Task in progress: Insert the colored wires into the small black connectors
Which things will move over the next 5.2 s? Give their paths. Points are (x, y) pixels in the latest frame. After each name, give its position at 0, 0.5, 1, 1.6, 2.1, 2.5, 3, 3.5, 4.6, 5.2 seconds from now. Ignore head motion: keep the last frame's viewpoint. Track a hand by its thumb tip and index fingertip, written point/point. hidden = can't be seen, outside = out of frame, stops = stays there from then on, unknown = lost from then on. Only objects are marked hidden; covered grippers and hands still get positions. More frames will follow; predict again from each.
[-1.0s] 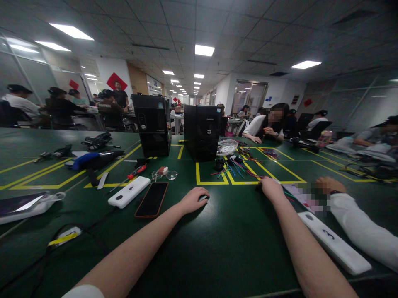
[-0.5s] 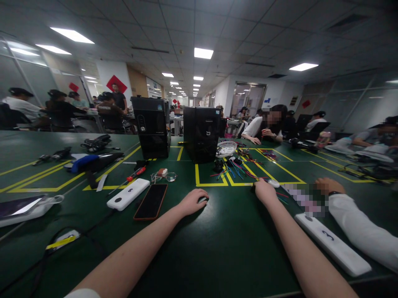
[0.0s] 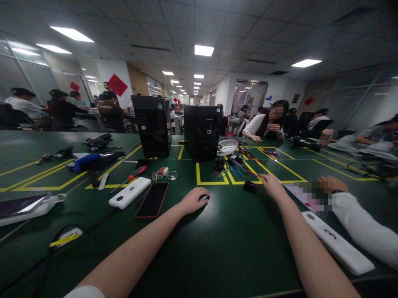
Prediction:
small black connector with colored wires: (250, 187) (250, 187) (249, 188) (221, 199) (213, 202) (213, 202) (209, 199) (213, 200) (205, 197) (203, 194)
left hand: (208, 201)/(211, 198) (207, 201)/(210, 197) (208, 201)/(211, 197) (211, 205)/(212, 194) (214, 208)/(213, 199) (213, 208)/(213, 199) (212, 206)/(214, 194) (213, 206)/(215, 193) (210, 206)/(208, 195) (207, 200)/(203, 191)
right hand: (261, 178)/(259, 175) (258, 181)/(255, 182) (255, 184)/(253, 185) (229, 194)/(226, 194) (220, 199)/(217, 200) (219, 199)/(216, 199) (214, 206)/(213, 202) (214, 206)/(211, 200) (211, 198)/(208, 198) (208, 206)/(206, 201)

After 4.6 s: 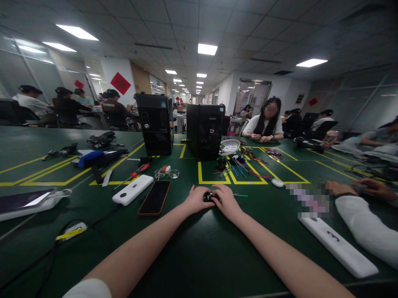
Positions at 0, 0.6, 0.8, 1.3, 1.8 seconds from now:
right hand: (214, 197)/(212, 197) (212, 205)/(210, 200) (220, 195)/(215, 190) (221, 191)/(217, 191) (213, 191)/(211, 191)

